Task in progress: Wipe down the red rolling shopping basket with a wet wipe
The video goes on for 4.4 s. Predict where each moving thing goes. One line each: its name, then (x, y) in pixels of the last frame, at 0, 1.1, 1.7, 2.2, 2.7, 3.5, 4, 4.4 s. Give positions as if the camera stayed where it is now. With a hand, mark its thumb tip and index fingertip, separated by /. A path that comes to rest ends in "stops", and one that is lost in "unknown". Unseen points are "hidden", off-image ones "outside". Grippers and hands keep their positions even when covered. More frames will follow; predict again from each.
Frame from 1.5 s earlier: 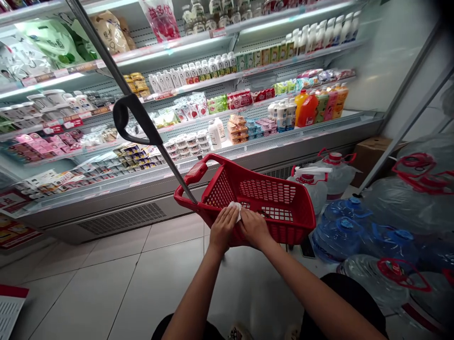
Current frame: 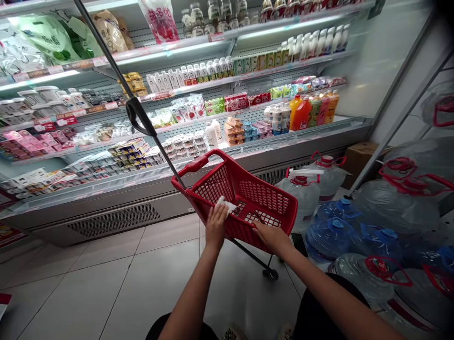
red rolling shopping basket: (238, 203) (227, 204) (234, 201) (239, 197) (239, 199) (232, 203) (234, 207) (228, 209)
white wet wipe: (225, 205) (230, 228) (224, 230) (236, 230) (220, 229) (197, 237) (211, 237) (196, 237)
left hand: (225, 219)/(232, 207) (219, 238)/(230, 228) (216, 250)/(225, 233) (234, 248)/(240, 231) (215, 243)/(222, 227) (194, 252)/(194, 233) (215, 253)/(215, 235) (194, 246)/(191, 228)
right hand: (256, 229)/(254, 224) (238, 247)/(238, 236) (236, 241)/(235, 230) (243, 249)/(235, 233) (237, 242)/(230, 218) (220, 236)/(218, 217) (223, 245)/(215, 221) (240, 221)/(234, 202)

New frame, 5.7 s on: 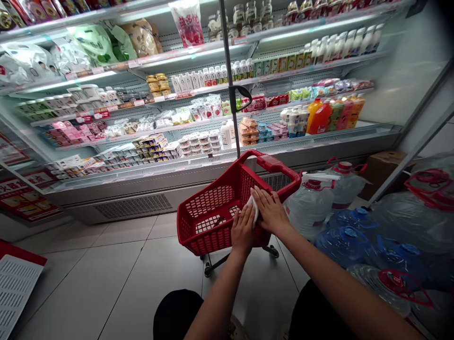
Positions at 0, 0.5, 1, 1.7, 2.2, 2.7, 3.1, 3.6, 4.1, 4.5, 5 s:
red rolling shopping basket: (233, 208) (231, 203) (234, 200) (236, 199) (238, 198) (239, 198) (242, 199) (240, 197) (241, 197) (239, 194) (237, 195)
white wet wipe: (253, 208) (243, 200) (249, 201) (250, 199) (241, 208) (262, 192) (246, 209) (243, 208) (257, 204) (257, 221) (269, 221)
left hand: (248, 223)/(254, 206) (248, 228)/(243, 208) (228, 231)/(226, 215) (212, 233)/(215, 218) (224, 235)/(234, 219) (235, 234)/(239, 215) (233, 240)/(229, 217) (232, 235)/(228, 216) (234, 238)/(231, 217) (233, 233)/(232, 215) (243, 237)/(244, 218)
right hand: (258, 213)/(253, 189) (234, 223)/(232, 202) (240, 213)/(238, 201) (258, 209)/(244, 201) (255, 218)/(239, 210) (271, 200)/(259, 189) (262, 215)/(245, 210) (252, 220)/(240, 209) (265, 208)/(253, 202) (261, 235)/(249, 222) (273, 232)/(259, 221)

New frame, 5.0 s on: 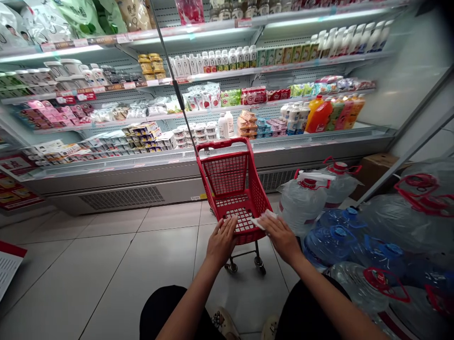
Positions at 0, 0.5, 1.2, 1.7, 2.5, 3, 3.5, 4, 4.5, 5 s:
white wet wipe: (264, 220) (249, 224) (258, 224) (285, 207) (278, 218) (249, 207) (281, 202) (245, 198) (211, 202) (260, 203)
left hand: (236, 236)/(238, 217) (236, 235)/(235, 215) (243, 234)/(243, 216) (235, 217)/(238, 202) (226, 211)/(227, 196) (226, 207)/(228, 195) (217, 206)/(220, 193) (208, 217)/(218, 200) (208, 216)/(212, 200) (214, 219)/(219, 202)
right hand: (267, 231)/(254, 220) (251, 240)/(238, 227) (253, 244)/(242, 228) (285, 222)/(278, 211) (288, 237)/(277, 221) (255, 225)/(247, 210) (275, 220)/(273, 204) (246, 218)/(238, 203) (213, 219)/(205, 202) (257, 215)/(251, 199)

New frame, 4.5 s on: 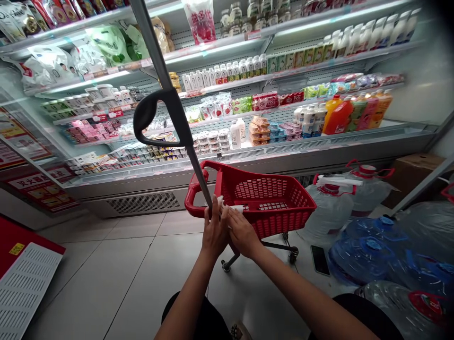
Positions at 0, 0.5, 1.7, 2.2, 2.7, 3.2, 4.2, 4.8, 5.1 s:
white wet wipe: (227, 207) (277, 208) (272, 207) (238, 204) (292, 210) (270, 210) (285, 213) (271, 211) (266, 218)
left hand: (225, 221)/(228, 205) (231, 225)/(235, 207) (228, 222)/(237, 203) (232, 224)/(237, 205) (232, 224)/(235, 204) (224, 224)/(232, 204) (235, 221)/(234, 203) (236, 221)/(239, 199) (246, 218)/(245, 201)
right hand: (229, 225)/(222, 207) (274, 221)/(268, 205) (285, 222)/(273, 205) (250, 223)/(241, 206) (294, 221)/(285, 205) (286, 222)/(272, 208) (296, 225)/(284, 210) (286, 226)/(272, 212) (278, 234)/(265, 219)

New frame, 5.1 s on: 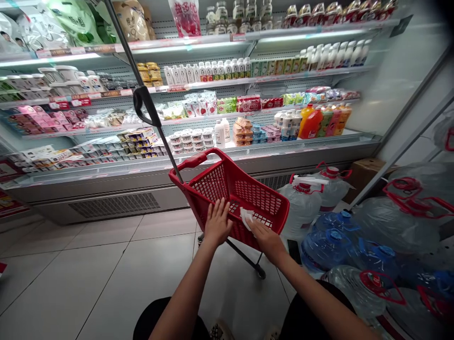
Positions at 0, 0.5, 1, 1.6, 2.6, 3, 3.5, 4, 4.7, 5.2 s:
red rolling shopping basket: (231, 197) (232, 199) (232, 199) (232, 197) (228, 197) (226, 198) (219, 202) (218, 203) (218, 210) (216, 210)
white wet wipe: (247, 218) (242, 233) (240, 237) (248, 235) (262, 225) (231, 242) (232, 240) (231, 227) (234, 216) (227, 237)
left hand: (229, 219)/(228, 202) (227, 216)/(226, 203) (228, 218)/(229, 207) (233, 233)/(230, 213) (222, 229)/(224, 212) (208, 230)/(214, 217) (230, 233)/(224, 217) (236, 241)/(221, 220) (231, 255)/(218, 230) (217, 238)/(207, 218)
right hand: (258, 233)/(246, 219) (257, 256)/(240, 246) (259, 257)/(240, 247) (259, 246)/(246, 234) (277, 239)/(262, 228) (247, 245)/(233, 239) (241, 251)/(226, 249) (249, 234)/(235, 226) (247, 216)/(237, 214) (216, 253)/(204, 252)

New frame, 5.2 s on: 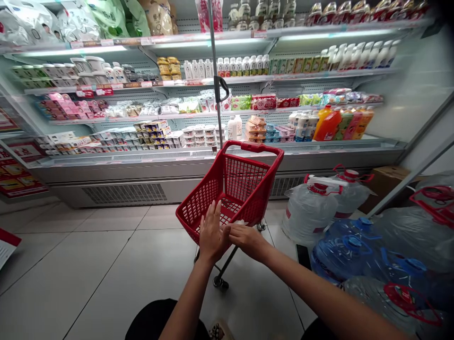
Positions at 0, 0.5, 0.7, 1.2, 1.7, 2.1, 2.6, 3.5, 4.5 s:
red rolling shopping basket: (230, 195) (231, 192) (233, 192) (234, 192) (234, 192) (233, 196) (232, 198) (230, 203) (242, 197)
white wet wipe: (239, 224) (242, 201) (232, 212) (235, 214) (259, 191) (245, 203) (253, 199) (263, 197) (275, 191)
left hand: (230, 223)/(220, 202) (230, 227)/(231, 212) (228, 227)/(233, 216) (228, 225)/(231, 205) (230, 228)/(236, 210) (238, 226)/(237, 209) (249, 217)/(245, 198) (254, 224)/(252, 203) (248, 235)/(239, 211)
right hand: (227, 239)/(215, 237) (259, 207)/(246, 199) (239, 219)/(228, 212) (248, 211)/(237, 204) (272, 192)/(261, 186) (262, 200)/(251, 195) (269, 196)/(258, 191) (279, 191)/(266, 185) (284, 189)/(272, 183)

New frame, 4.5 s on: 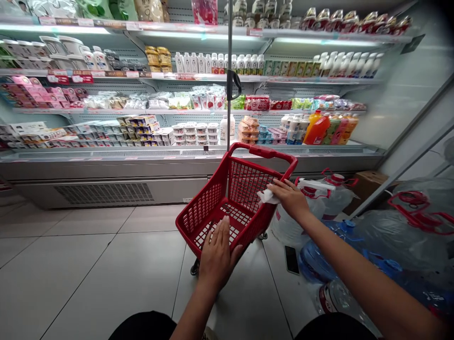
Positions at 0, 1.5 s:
white wet wipe: (267, 196) (271, 179)
left hand: (239, 244)/(230, 219) (243, 256)/(244, 227)
right hand: (277, 195)/(264, 188) (283, 184)/(277, 182)

